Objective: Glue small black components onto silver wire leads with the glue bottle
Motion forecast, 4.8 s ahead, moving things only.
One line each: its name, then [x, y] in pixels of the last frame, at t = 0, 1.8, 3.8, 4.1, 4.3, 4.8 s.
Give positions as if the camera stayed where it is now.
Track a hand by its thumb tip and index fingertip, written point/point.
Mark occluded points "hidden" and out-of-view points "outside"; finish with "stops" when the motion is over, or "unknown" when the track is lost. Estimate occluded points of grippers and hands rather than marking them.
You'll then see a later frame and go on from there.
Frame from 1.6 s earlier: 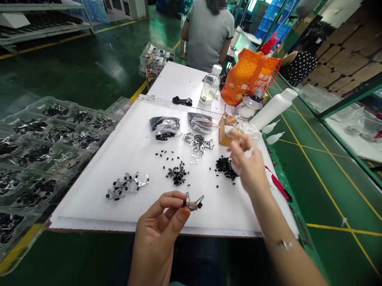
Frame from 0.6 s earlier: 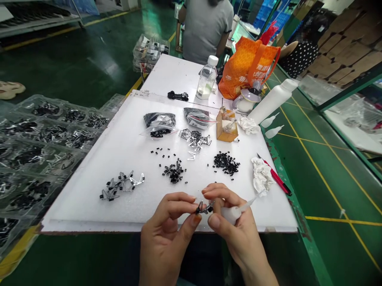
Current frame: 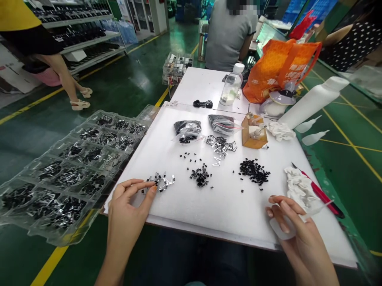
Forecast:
small translucent glue bottle with long nozzle: [284, 226] hidden outside outside outside [373, 208]
left hand: [152, 187]/[152, 186] [180, 199]/[190, 194] unknown

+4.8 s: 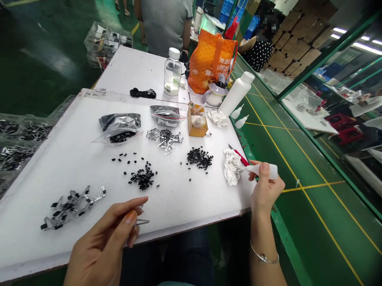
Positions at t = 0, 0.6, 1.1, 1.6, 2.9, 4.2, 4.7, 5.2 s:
small translucent glue bottle with long nozzle: [267, 171] [259, 251] [247, 250] [255, 232] [254, 231] [262, 223] [262, 225] [259, 225]
W-shaped silver wire lead: [140, 216] [170, 224] [170, 225] [169, 224] [170, 222] [170, 219] stops
left hand: [139, 209]/[139, 201] [169, 228]/[164, 211] [169, 230]/[160, 212] [170, 229]/[161, 212] [168, 227]/[160, 209] [166, 226]/[161, 208] stops
right hand: [263, 161]/[251, 163] [287, 262]/[230, 229] [278, 265]/[220, 229] [265, 249]/[225, 220] [273, 248]/[227, 220] [293, 245]/[238, 209] [293, 245]/[237, 212] [291, 243]/[235, 212]

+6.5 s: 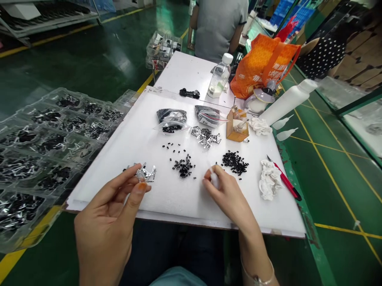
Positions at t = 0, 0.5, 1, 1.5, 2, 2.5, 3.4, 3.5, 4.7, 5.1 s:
small translucent glue bottle with long nozzle: [215, 180] [236, 198] [251, 220] [247, 223] [253, 220] [253, 219] [249, 218] [249, 218] [263, 174] [259, 125]
W-shaped silver wire lead: [142, 176] [174, 185] [202, 195] [209, 198] [213, 200] [221, 202] [227, 206] [227, 206] [215, 198] [203, 200]
small black component: hidden [225, 185] [247, 202] [243, 199] [245, 202] [233, 209] [227, 210] [227, 210] [211, 197] [199, 193]
thin metal needle: [234, 102] [234, 102] [234, 102] [234, 102] [234, 102] [234, 102] [234, 102] [234, 102] [234, 102] [239, 113]
left hand: [146, 179]/[134, 166] [172, 183]/[168, 171] [199, 195]/[198, 181] [209, 198]/[208, 191] [211, 198]/[208, 198] [219, 207]/[222, 206] [222, 211]/[228, 212] [221, 212]/[229, 213] [215, 198]/[210, 200] [204, 191]/[200, 198]
right hand: [206, 181]/[206, 181] [223, 183]/[220, 184] [247, 202]/[247, 202] [243, 197]/[243, 197] [244, 200]/[247, 200] [231, 208]/[235, 212] [224, 210]/[227, 214] [224, 210]/[226, 215] [254, 153]/[248, 148] [242, 117]/[242, 122]

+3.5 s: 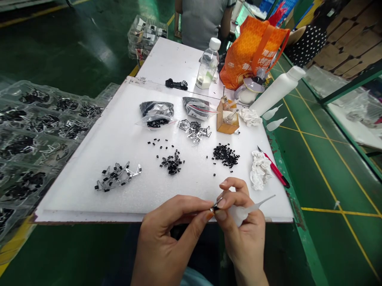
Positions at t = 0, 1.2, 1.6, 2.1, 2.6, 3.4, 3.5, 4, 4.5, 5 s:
small translucent glue bottle with long nozzle: [238, 214] [253, 167] [248, 115] [275, 161] [259, 195] [255, 121] [241, 172] [242, 216] [237, 220] [236, 219]
W-shaped silver wire lead: [215, 204] [203, 197] [190, 199] [192, 199] [194, 200] [191, 201] [193, 200] [206, 203] [208, 218] [206, 218]
small black component: [215, 208] [199, 196] [185, 192] [186, 193] [190, 193] [187, 192] [189, 190] [201, 195] [199, 212] [197, 205]
thin metal needle: [224, 92] [224, 92] [227, 104] [224, 127] [215, 184] [231, 110] [223, 92] stops
left hand: [209, 211]/[217, 212] [202, 196]/[198, 198] [189, 191]/[187, 197] [183, 188]/[183, 199] [189, 190]/[187, 198] [186, 186]/[186, 198] [189, 187]/[189, 195] [201, 192]/[200, 207] [198, 197]/[202, 219] [198, 203]/[191, 224]
right hand: [213, 208]/[215, 213] [244, 146]/[238, 140] [231, 108]/[231, 114] [283, 127]/[269, 135] [261, 172]/[250, 177] [236, 117]/[239, 110] [223, 154]/[214, 156] [215, 208]/[212, 210] [219, 208]/[215, 217] [216, 211]/[215, 218]

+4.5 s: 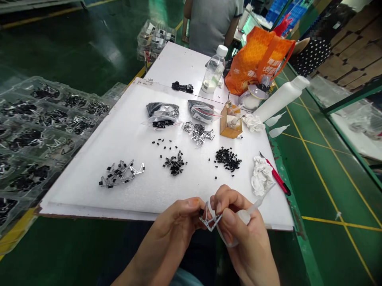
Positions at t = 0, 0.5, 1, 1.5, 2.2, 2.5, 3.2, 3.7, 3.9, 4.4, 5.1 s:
small translucent glue bottle with long nozzle: [239, 222] [238, 222] [237, 205] [235, 182] [240, 219] [236, 217] [238, 222] [239, 220] [238, 219] [236, 220] [234, 207]
W-shaped silver wire lead: [210, 218] [208, 219] [205, 204] [190, 192] [194, 194] [201, 199] [210, 210] [214, 210] [214, 209] [211, 207] [208, 205]
small black component: [202, 212] [200, 205] [198, 200] [182, 190] [187, 191] [192, 198] [202, 213] hidden hidden hidden hidden
small black component: hidden hidden hidden hidden [234, 200] [228, 203] [216, 211] [217, 209] [218, 206] [215, 205] [211, 204]
left hand: [201, 198]/[205, 220] [201, 204]/[194, 224] [207, 200]/[206, 191] [190, 189]/[185, 177] [196, 193]/[189, 177] [206, 200]/[197, 183] [201, 213]/[214, 199] [205, 221]/[217, 204] [205, 220]/[217, 205] [202, 217]/[212, 198] [197, 213]/[208, 196]
right hand: [222, 209]/[217, 218] [219, 212]/[217, 219] [224, 184]/[213, 185] [217, 175]/[217, 177] [235, 198]/[230, 197] [228, 202]/[229, 203] [213, 213]/[217, 213] [216, 209]/[220, 209] [214, 210]/[222, 207] [213, 210]/[225, 193] [209, 208]/[205, 192]

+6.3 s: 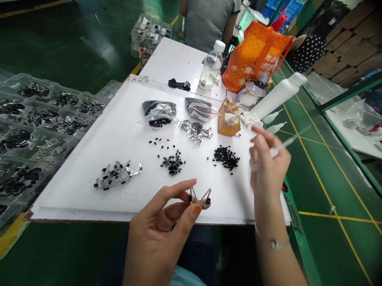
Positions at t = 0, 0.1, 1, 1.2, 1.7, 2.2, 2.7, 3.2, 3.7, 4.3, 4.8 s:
small translucent glue bottle with long nozzle: [264, 159] [262, 153] [251, 118] [289, 133] [276, 198] [280, 135] [236, 185] [234, 211] [235, 214] [235, 213] [235, 211]
W-shaped silver wire lead: [199, 199] [196, 195] [187, 190] [184, 192] [191, 196] [189, 196] [193, 201] [211, 211] [212, 212] [212, 209] [184, 198]
small black component: [190, 199] [187, 193] [179, 189] [174, 192] [180, 196] [180, 197] [184, 204] hidden hidden hidden [177, 200]
small black component: [208, 201] [204, 198] [195, 191] [192, 193] [199, 198] [198, 198] [201, 199] [214, 210] [216, 210] [216, 208] [191, 197]
thin metal needle: [227, 95] [227, 95] [229, 109] [264, 112] [231, 186] [256, 116] [226, 92] stops
left hand: [198, 200]/[194, 183] [196, 196]/[189, 180] [191, 188]/[181, 174] [186, 193]/[177, 177] [184, 199]/[181, 182] [185, 198]/[180, 184] [181, 206]/[187, 191] [190, 214]/[211, 207] [195, 217]/[213, 208] [194, 215]/[211, 205] [169, 202]/[175, 187]

